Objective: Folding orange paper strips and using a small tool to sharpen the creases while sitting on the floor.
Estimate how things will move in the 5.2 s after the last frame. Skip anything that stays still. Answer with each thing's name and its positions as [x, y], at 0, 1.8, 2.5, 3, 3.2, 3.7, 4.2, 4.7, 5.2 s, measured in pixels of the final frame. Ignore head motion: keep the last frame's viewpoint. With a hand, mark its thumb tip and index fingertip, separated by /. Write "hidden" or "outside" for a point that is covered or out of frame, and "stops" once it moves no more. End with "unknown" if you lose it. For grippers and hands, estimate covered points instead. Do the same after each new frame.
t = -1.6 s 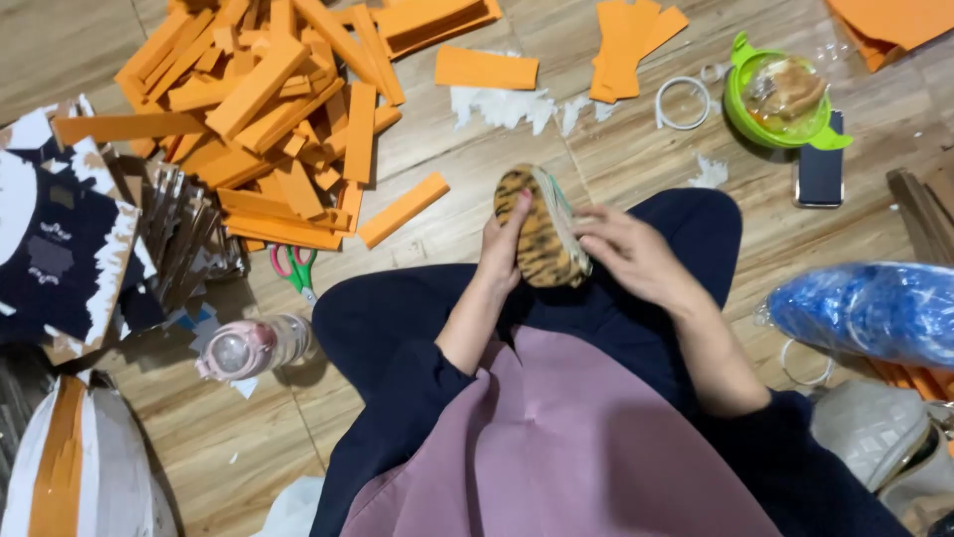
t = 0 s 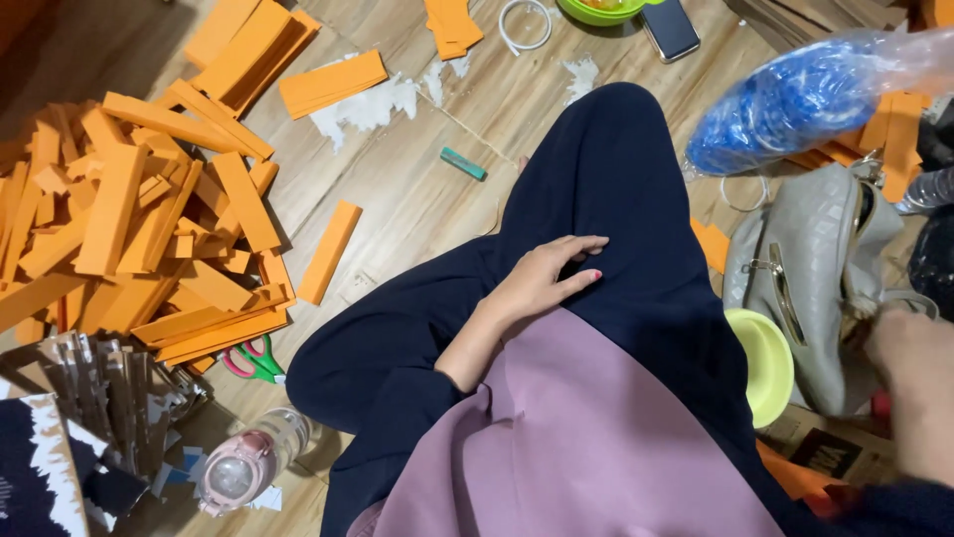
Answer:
gray handbag: [820, 283] hidden [855, 256] [860, 231] [861, 225] [877, 206] [880, 218] [938, 211] hidden
left hand: [596, 275]/[602, 243] [632, 261]/[638, 244] [742, 255]/[750, 231] [757, 217]/[768, 192] [778, 222]/[801, 176] [811, 217]/[779, 216] [813, 179]/[785, 209] [418, 279]/[423, 257] [344, 357]/[341, 333]

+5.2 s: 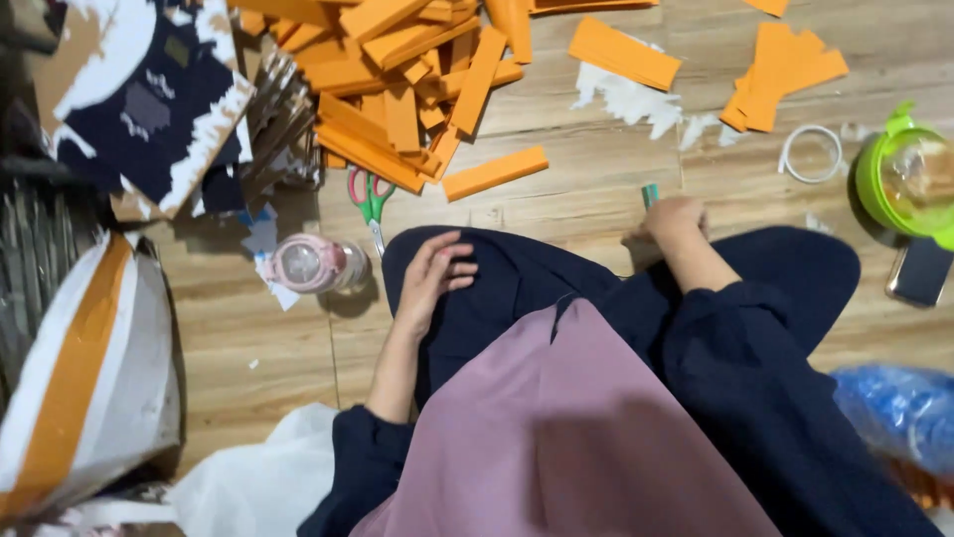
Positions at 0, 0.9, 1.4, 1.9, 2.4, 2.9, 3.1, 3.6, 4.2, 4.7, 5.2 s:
orange paper strip: [495, 173] [517, 139] [517, 147] [499, 197] [483, 206] [507, 168] [501, 151] [503, 125] outside outside outside
orange paper strip: [625, 54] [625, 54] [625, 54] [625, 54] [625, 54] [625, 54] [625, 54] [625, 54] [591, 43] [562, 64] [546, 136]
small teal creasing tool: [651, 198] [628, 185] stops
left hand: [444, 253]/[455, 235] [523, 154]/[522, 146] [495, 164]/[493, 167] [470, 139]/[477, 131] [431, 149]/[428, 136] [440, 146]/[435, 134] [488, 150]/[473, 143] [515, 136]/[522, 136] [397, 15]/outside [506, 122]/[497, 88] [525, 146]/[516, 133]
right hand: [658, 222]/[667, 224] [527, 191]/[537, 142] [536, 168]/[537, 141] [555, 160]/[554, 159] [520, 234]/[529, 201] [547, 196]/[548, 191] [531, 186]/[531, 179] [559, 147]/[529, 164] [615, 62]/[631, 42] [588, 79]/[592, 72] [576, 141]/[577, 136]

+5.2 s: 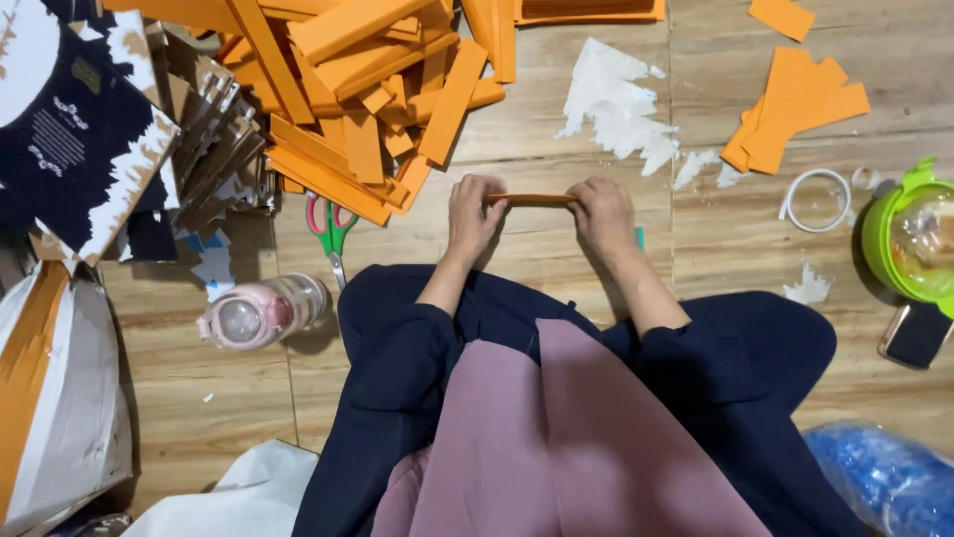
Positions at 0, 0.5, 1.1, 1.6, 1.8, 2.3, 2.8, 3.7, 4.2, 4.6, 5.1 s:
orange paper strip: [534, 198] [543, 199] [514, 216] [542, 203] [539, 200] [538, 200] [533, 200] [519, 196] [538, 196] [545, 196] [552, 196]
left hand: [511, 205]/[501, 191] [502, 204]/[502, 198] [492, 205]/[494, 205] [506, 204]/[503, 207] [504, 199]/[498, 205] [493, 215]/[490, 218] [491, 214]/[489, 217] [489, 215]/[472, 213] [534, 214]/[523, 214] [534, 213]/[523, 212] [559, 208]/[549, 210]
right hand: [568, 203]/[570, 199] [574, 205]/[576, 194] [533, 213]/[532, 209] [538, 203]/[540, 197] [535, 198]/[539, 198] [523, 216]/[533, 216] [528, 214]/[535, 216] [531, 209]/[543, 207] [543, 218]/[549, 213] [563, 213]/[569, 210] [571, 209]/[574, 207]

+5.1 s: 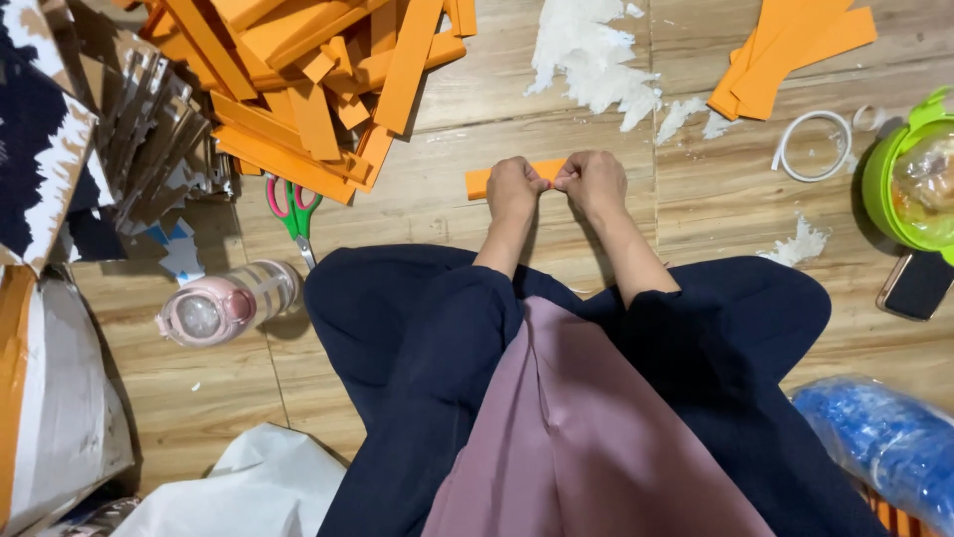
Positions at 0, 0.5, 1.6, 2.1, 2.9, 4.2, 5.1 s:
orange paper strip: [534, 176] [541, 175] [524, 170] [519, 172] [517, 153] stops
small teal creasing tool: [618, 219] [618, 219] [618, 219] [618, 219] [618, 219] [530, 170] [513, 125]
left hand: [547, 184]/[536, 187] [543, 183]/[535, 186] [514, 203]/[514, 181] [480, 192]/[472, 176] [503, 138]/[490, 90] [524, 205]/[510, 124] [522, 204]/[499, 121]
right hand: [560, 184]/[564, 182] [579, 182]/[583, 177] [523, 234]/[556, 177] [525, 238]/[563, 179] [540, 198]/[536, 199] [531, 173]/[533, 164] [518, 127]/[519, 119]

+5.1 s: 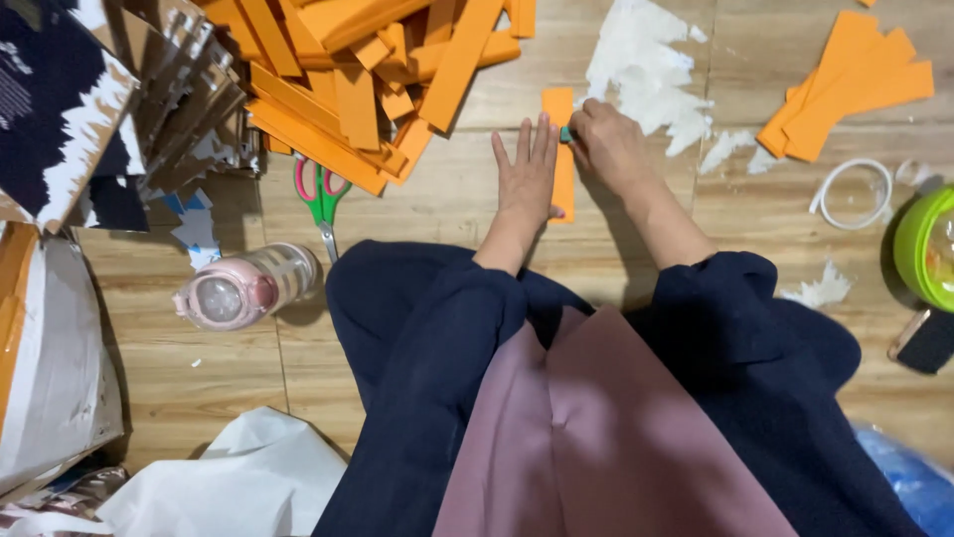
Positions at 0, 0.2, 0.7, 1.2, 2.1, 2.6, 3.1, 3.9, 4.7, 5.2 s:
orange paper strip: [560, 155] [563, 151] [560, 145] [558, 151] [562, 148] [558, 159] [531, 188] outside outside outside
small teal creasing tool: [566, 134] [572, 191] [579, 258] [569, 178] [574, 169] [584, 247] [662, 242] hidden [746, 208] [746, 208]
left hand: [558, 213]/[551, 126] [561, 212]/[555, 125] [548, 221]/[553, 126] [546, 217]/[551, 129] [548, 213]/[555, 125] [565, 238]/[543, 154] [502, 220]/[498, 197] [392, 28]/outside outside outside
right hand: [574, 138]/[577, 131] [580, 195]/[580, 188] [585, 265]/[588, 257] [573, 185]/[577, 177] [584, 180]/[586, 166] [597, 240]/[592, 238] [661, 254]/[675, 239] [682, 235]/[683, 210] [576, 207]/[595, 168] [572, 209]/[592, 169]

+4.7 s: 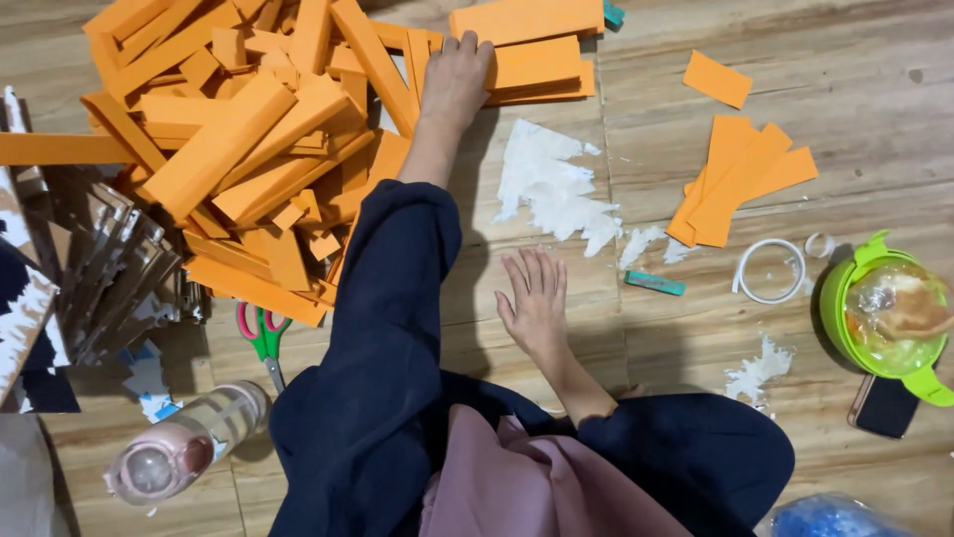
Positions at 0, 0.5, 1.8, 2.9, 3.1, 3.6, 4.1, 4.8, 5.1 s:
orange paper strip: [525, 64] [518, 70] [521, 179] [499, 273] [503, 306] [497, 303] [500, 291] [499, 278] [499, 276]
left hand: [478, 86]/[482, 46] [488, 106]/[473, 53] [488, 199]/[485, 201] [462, 286]/[466, 274] [450, 284]/[456, 275] [455, 301]/[451, 307] [454, 305]/[451, 312] [453, 294]/[451, 297] [454, 292]/[444, 292]
right hand: [497, 293]/[508, 255] [495, 295]/[506, 255] [535, 298]/[518, 271] [484, 321]/[486, 297] [502, 303]/[493, 300] [495, 297]/[496, 296] [485, 307]/[497, 307] [501, 287]/[503, 285] [503, 281]/[502, 284]

